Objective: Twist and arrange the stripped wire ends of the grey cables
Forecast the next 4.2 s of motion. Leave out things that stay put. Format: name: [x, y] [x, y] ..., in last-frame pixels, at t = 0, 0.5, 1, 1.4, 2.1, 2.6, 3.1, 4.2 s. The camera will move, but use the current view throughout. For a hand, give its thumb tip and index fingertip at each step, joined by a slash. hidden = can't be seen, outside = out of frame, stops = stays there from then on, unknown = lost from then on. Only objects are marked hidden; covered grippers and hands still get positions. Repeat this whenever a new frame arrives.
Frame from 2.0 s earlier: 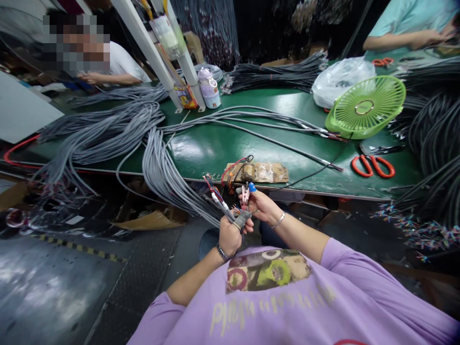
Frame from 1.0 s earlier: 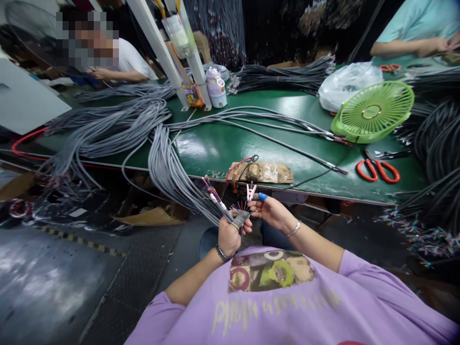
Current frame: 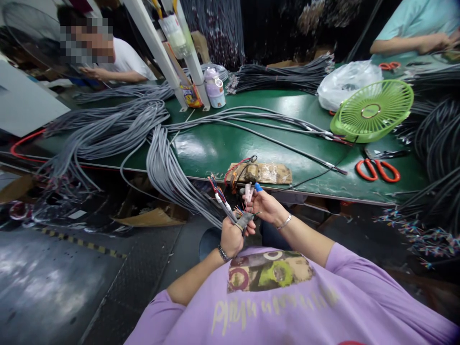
right hand: [255, 183]/[246, 192] [254, 182]/[247, 191] [252, 182]/[245, 193] [256, 182]/[246, 193] [245, 213]/[249, 215] [256, 199]/[253, 207] [254, 183]/[247, 196] [251, 211]/[251, 213]

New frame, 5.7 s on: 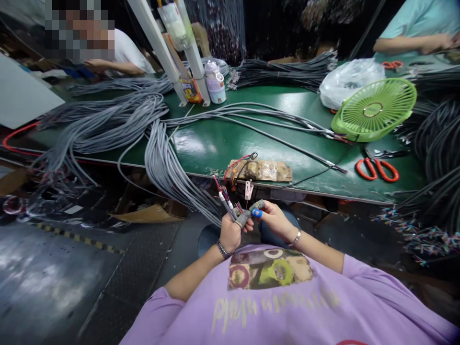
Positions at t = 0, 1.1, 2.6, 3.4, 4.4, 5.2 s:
left hand: [249, 212]/[248, 218] [247, 213]/[248, 219] [244, 208]/[244, 214] [252, 205]/[250, 211] [247, 202]/[245, 209] [247, 210]/[246, 216]
right hand: [254, 213]/[254, 211] [247, 209]/[248, 211] [255, 195]/[255, 203] [255, 176]/[246, 189] [255, 178]/[242, 190] [257, 181]/[245, 190]

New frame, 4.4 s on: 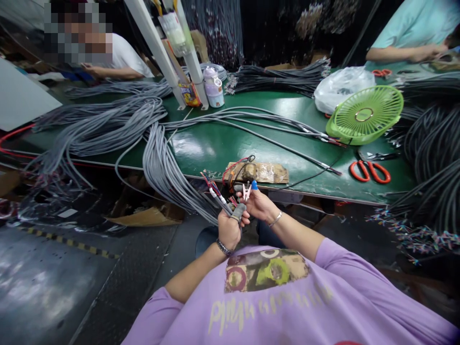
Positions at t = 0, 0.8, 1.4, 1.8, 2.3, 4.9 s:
bundle of grey cables with stripped ends: [169, 177] [169, 178] [169, 178] [169, 179] [169, 180] [165, 186]
left hand: [244, 204]/[243, 210] [245, 211]/[244, 217] [245, 204]/[245, 211] [245, 208]/[245, 214] [243, 210]/[243, 215] [239, 215]/[241, 223]

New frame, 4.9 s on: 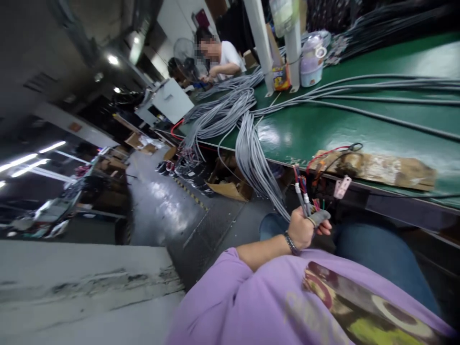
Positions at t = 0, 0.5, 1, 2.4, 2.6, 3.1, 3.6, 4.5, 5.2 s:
bundle of grey cables with stripped ends: [255, 164] [253, 166] [258, 157] [260, 161] [259, 162] [262, 159] stops
left hand: [327, 210]/[325, 220] [327, 210]/[327, 218] [328, 211]/[329, 218] [341, 238]/[347, 234] [346, 238]/[346, 234] [332, 215]/[336, 216] [340, 225]/[332, 231] [341, 225]/[330, 222] [328, 209]/[323, 213]

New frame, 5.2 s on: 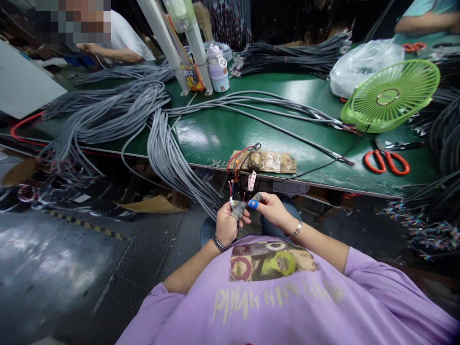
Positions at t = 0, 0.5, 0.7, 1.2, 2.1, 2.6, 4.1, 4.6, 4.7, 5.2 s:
left hand: [244, 203]/[243, 206] [246, 201]/[243, 205] [251, 200]/[248, 202] [250, 199]/[249, 199] [248, 201]/[246, 206] [255, 208]/[252, 213] [254, 211]/[250, 217] [252, 209]/[249, 215] [252, 209]/[248, 214] [256, 210]/[253, 215]
right hand: [249, 203]/[253, 206] [264, 182]/[256, 193] [260, 170]/[252, 183] [254, 169]/[249, 179] [254, 177]/[248, 188] [251, 204]/[254, 203] [261, 192]/[261, 193] [251, 207]/[254, 200] [252, 207]/[254, 198] [257, 202]/[259, 194]

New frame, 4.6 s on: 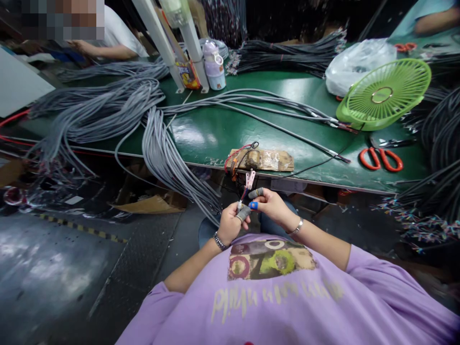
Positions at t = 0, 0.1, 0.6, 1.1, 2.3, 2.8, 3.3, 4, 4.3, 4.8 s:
left hand: [251, 208]/[247, 213] [250, 207]/[247, 212] [255, 209]/[251, 213] [248, 210]/[245, 215] [245, 207]/[243, 213] [250, 212]/[247, 215] [242, 200]/[241, 203] [250, 196]/[248, 199] stops
right hand: [249, 206]/[252, 198] [250, 206]/[252, 197] [256, 201]/[257, 193] [254, 199]/[253, 202] [244, 203]/[247, 204] [242, 205]/[247, 205] [259, 181]/[258, 191] [253, 167]/[249, 178] [258, 167]/[247, 179] [252, 170]/[245, 180]

